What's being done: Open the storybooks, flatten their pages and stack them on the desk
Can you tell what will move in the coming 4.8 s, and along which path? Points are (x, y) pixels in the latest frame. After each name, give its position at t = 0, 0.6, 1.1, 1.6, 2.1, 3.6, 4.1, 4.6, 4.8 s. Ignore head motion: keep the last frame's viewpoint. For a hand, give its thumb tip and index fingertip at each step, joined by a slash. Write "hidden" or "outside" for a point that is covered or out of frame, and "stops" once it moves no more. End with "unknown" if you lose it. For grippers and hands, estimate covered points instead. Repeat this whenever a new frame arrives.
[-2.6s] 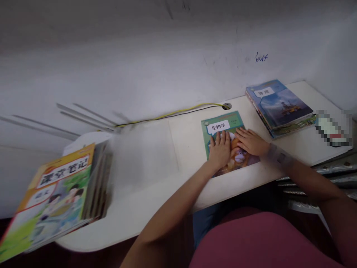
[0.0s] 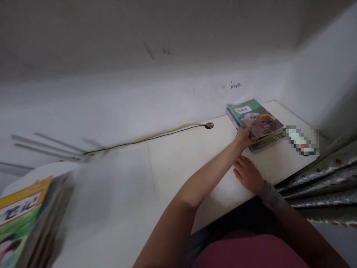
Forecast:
clear plastic book cover: (116, 186) (116, 186) (104, 196) (106, 193) (101, 157) (156, 191) (156, 191) (156, 191) (166, 183)
yellow Chinese class-notes workbook: (14, 223) (14, 223) (14, 223) (14, 223) (14, 223) outside (124, 195) (215, 155) (221, 153)
left hand: (256, 127)/(253, 123) (164, 178)/(160, 166) (142, 192)/(143, 187) (127, 200)/(134, 196) (107, 202)/(102, 180) outside unknown
right hand: (235, 171)/(230, 163) (230, 171)/(228, 164) (205, 171)/(201, 162) (206, 170)/(202, 161) (210, 170)/(207, 151) (229, 180)/(226, 168) (216, 192)/(209, 174) (228, 159)/(224, 149) (232, 155)/(229, 147)

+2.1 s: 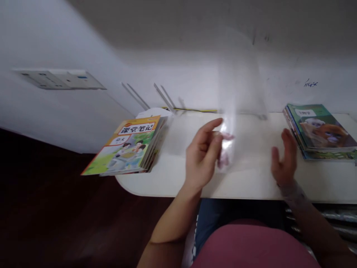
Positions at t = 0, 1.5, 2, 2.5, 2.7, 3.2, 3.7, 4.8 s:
clear plastic book cover: (241, 104) (228, 149) (228, 149) (228, 149) (229, 147) (226, 151) (228, 152) (223, 150)
yellow Chinese class-notes workbook: (126, 145) (121, 142) (193, 143) (267, 143) (271, 144) (268, 146) (245, 137) (229, 148)
left hand: (222, 137)/(219, 123) (97, 146)/(81, 156) unknown
right hand: (273, 152)/(281, 134) (269, 171)/(268, 160) (262, 174)/(258, 157) (284, 151)/(279, 141) (287, 149)/(283, 142) (283, 149)/(279, 143) (249, 140)/(246, 138) (228, 150)/(228, 152)

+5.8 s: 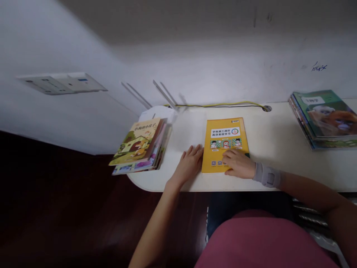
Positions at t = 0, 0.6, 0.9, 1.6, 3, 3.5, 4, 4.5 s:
clear plastic book cover: (220, 146) (220, 146) (220, 146) (220, 146) (220, 146) (271, 142) (272, 139) (274, 140)
yellow Chinese class-notes workbook: (225, 145) (227, 145) (236, 139) (237, 143) (242, 143) (243, 143) (241, 144) (240, 144)
left hand: (201, 158)/(204, 149) (209, 155)/(206, 151) (259, 165)/(254, 140) (273, 166)/(272, 150) (287, 174)/(279, 152) (289, 186)/(280, 159) (269, 127)/(263, 121) (268, 127)/(263, 122)
right hand: (226, 172)/(224, 166) (222, 172)/(222, 166) (253, 150)/(248, 141) (280, 152)/(280, 142) (289, 149)/(287, 136) (280, 151)/(282, 139) (279, 152)/(277, 143) (280, 152)/(277, 143)

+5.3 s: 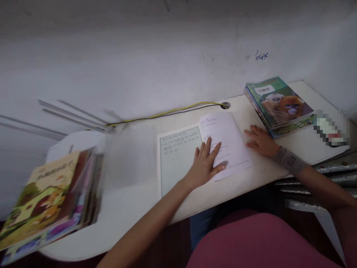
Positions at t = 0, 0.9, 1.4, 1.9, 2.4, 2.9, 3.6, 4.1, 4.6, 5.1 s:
yellow Chinese class-notes workbook: (203, 154) (206, 151) (209, 150) (212, 149) (212, 151) (215, 150) (216, 148) (218, 147) (219, 148) (219, 145)
left hand: (224, 167)/(219, 144) (232, 167)/(227, 146) (235, 164)/(230, 143) (206, 156)/(195, 141) (180, 169)/(166, 156) (177, 172)/(169, 158) (178, 173)/(170, 159) (178, 172)/(171, 159) (208, 173)/(203, 153) (190, 167)/(179, 152)
right hand: (245, 145)/(244, 133) (243, 148)/(243, 133) (243, 149)/(243, 133) (245, 149)/(245, 133) (217, 168)/(214, 150) (222, 169)/(219, 148) (223, 166)/(221, 146) (226, 164)/(223, 145) stops

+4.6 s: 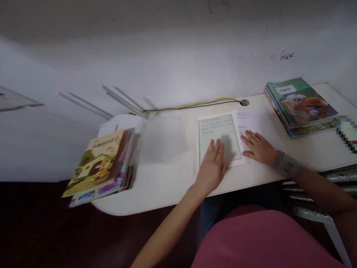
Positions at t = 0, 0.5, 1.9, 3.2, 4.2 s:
clear plastic book cover: (237, 139) (237, 139) (237, 139) (234, 138) (221, 144)
yellow Chinese class-notes workbook: (235, 140) (236, 137) (238, 140) (239, 137) (262, 126)
left hand: (225, 159)/(223, 141) (208, 153)/(200, 139) (208, 153)/(199, 140) (198, 143)/(196, 146) (226, 165)/(216, 151)
right hand: (242, 154)/(242, 137) (242, 154)/(241, 137) (244, 155)/(244, 137) (240, 155)/(234, 147) (281, 146)/(280, 148)

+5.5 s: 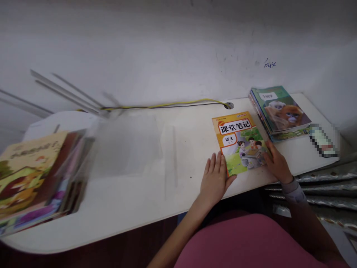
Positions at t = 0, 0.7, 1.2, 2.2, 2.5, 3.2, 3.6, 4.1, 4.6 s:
clear plastic book cover: (198, 156) (198, 157) (191, 158) (184, 157) (183, 157) (182, 159) (181, 160) stops
yellow Chinese class-notes workbook: (241, 142) (240, 141) (231, 144) (227, 145) (227, 145) (226, 145) (230, 146) stops
left hand: (236, 176)/(225, 155) (236, 176)/(225, 154) (229, 187)/(218, 165) (203, 177)/(187, 161) (200, 178)/(188, 163) (198, 182)/(193, 168) (201, 183)/(198, 169) stops
right hand: (264, 153)/(266, 140) (263, 154)/(260, 137) (217, 161)/(209, 154) (199, 166)/(194, 151) (204, 175)/(197, 161) (200, 189)/(195, 166) (197, 137)/(193, 123) (195, 135)/(197, 127) (193, 130)/(192, 122)

